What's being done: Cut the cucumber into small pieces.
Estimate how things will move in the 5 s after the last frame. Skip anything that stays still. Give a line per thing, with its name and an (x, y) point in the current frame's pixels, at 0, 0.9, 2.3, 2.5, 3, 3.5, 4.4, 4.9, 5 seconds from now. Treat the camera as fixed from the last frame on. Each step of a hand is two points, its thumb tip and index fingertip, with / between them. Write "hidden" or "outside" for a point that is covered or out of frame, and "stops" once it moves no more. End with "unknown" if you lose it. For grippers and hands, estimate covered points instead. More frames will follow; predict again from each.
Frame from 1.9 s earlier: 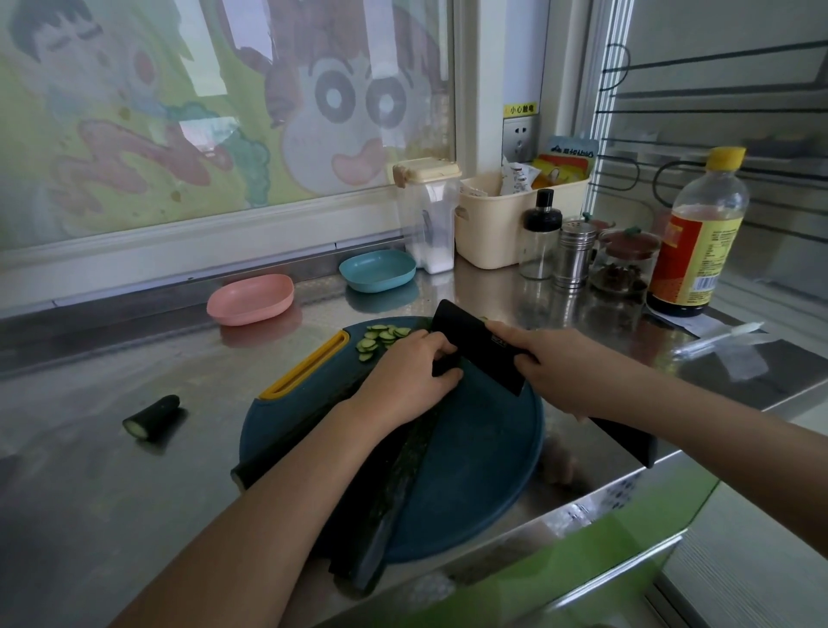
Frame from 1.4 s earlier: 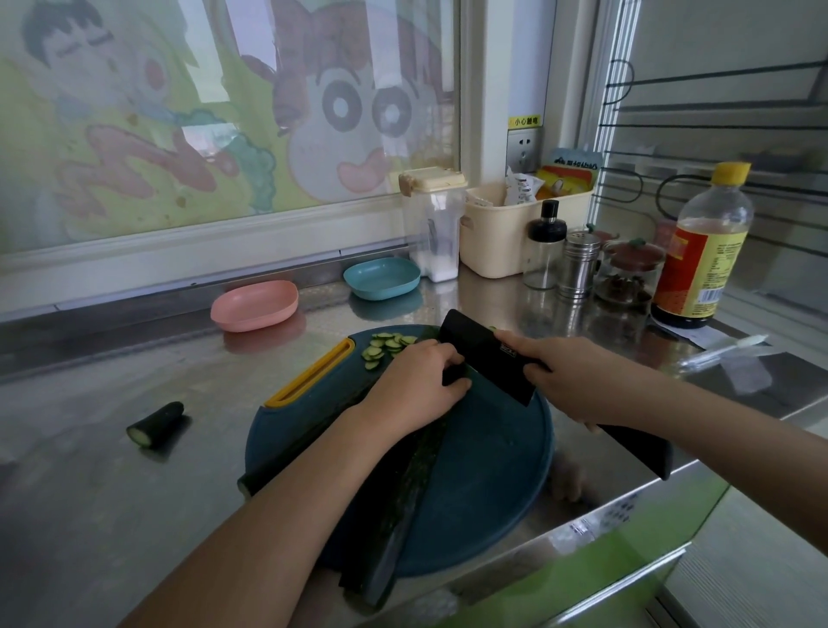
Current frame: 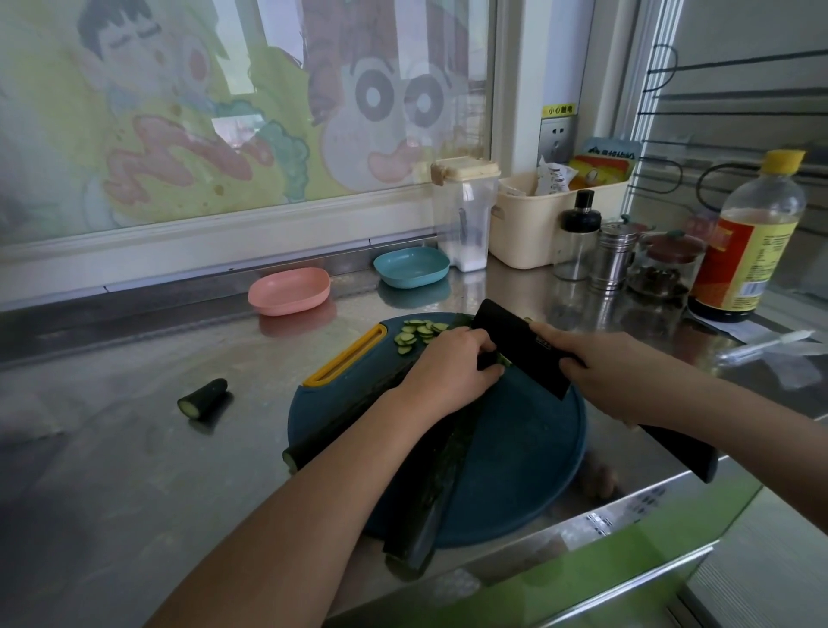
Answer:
black kitchen cleaver: (523, 346) (523, 360) (520, 361) (523, 363) (529, 357) (516, 364) (525, 360) (531, 369) (531, 366)
right hand: (562, 346)/(526, 307) (563, 372)/(528, 323) (560, 371)/(524, 324) (566, 375)/(532, 321) (571, 361)/(531, 320) (551, 380)/(516, 324) (566, 369)/(530, 323) (572, 379)/(534, 331) (572, 375)/(533, 330)

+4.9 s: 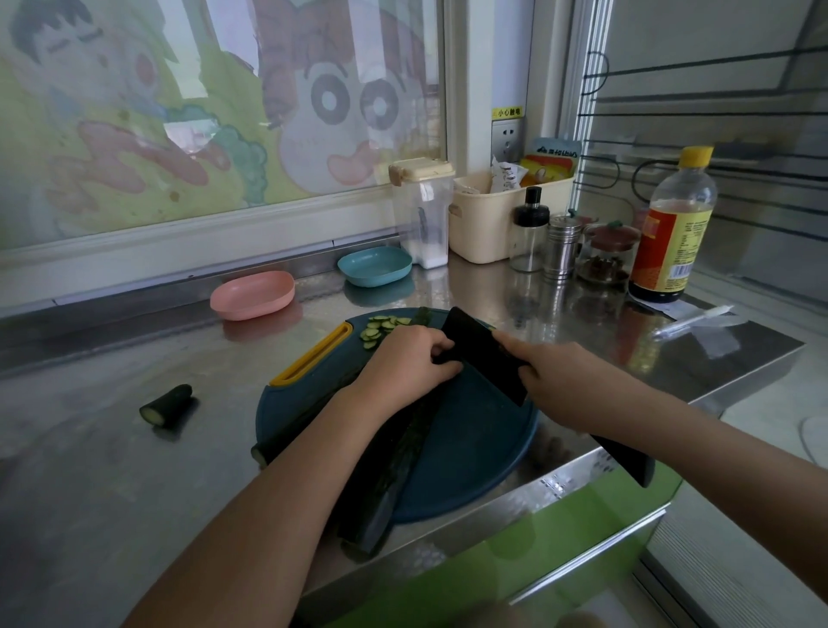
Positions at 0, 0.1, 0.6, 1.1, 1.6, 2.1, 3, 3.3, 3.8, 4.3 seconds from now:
left hand: (463, 361)/(455, 336) (462, 361)/(454, 336) (463, 360)/(455, 335) (461, 359)/(457, 341) (461, 360)/(455, 338) (462, 361)/(453, 350) (459, 364)/(451, 359) (460, 364)/(453, 353) (458, 368)/(458, 348) (459, 368)/(451, 339)
right hand: (523, 359)/(488, 318) (523, 355)/(487, 317) (524, 350)/(489, 312) (517, 360)/(481, 316) (522, 361)/(487, 320) (523, 353)/(488, 315) (522, 358)/(484, 315) (521, 357)/(483, 317) (508, 370)/(473, 319) (520, 357)/(482, 317)

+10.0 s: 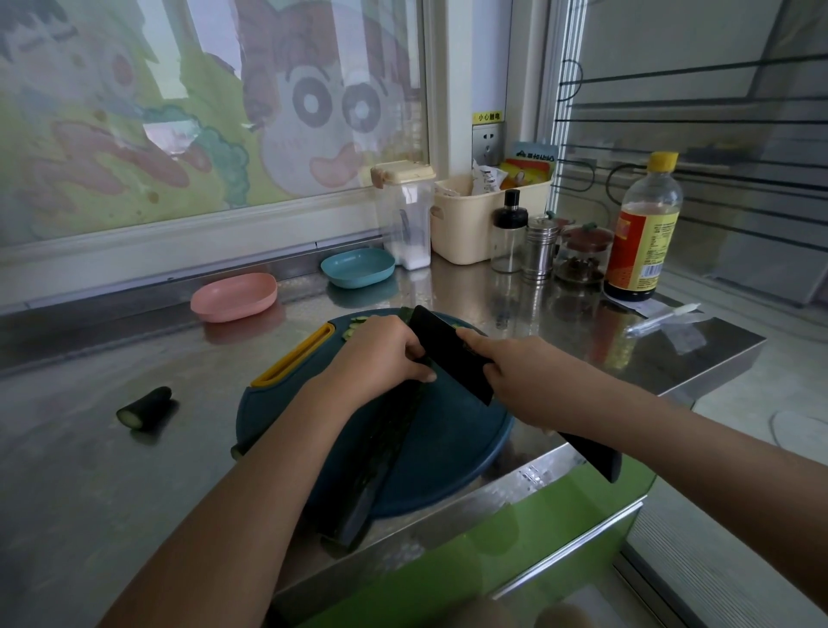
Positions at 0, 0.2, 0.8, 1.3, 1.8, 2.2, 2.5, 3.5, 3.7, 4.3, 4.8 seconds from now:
black kitchen cleaver: (453, 352) (449, 352) (451, 356) (454, 355) (454, 356) (452, 358) (449, 364) (458, 364) (456, 364) (455, 366) (457, 372)
right hand: (488, 361)/(448, 315) (485, 362)/(445, 315) (486, 366)/(447, 319) (493, 366)/(452, 316) (493, 369)/(451, 318) (492, 374)/(452, 319) (487, 385)/(447, 329) (498, 374)/(456, 324) (498, 378)/(456, 326) (492, 379)/(455, 328) (495, 371)/(456, 333)

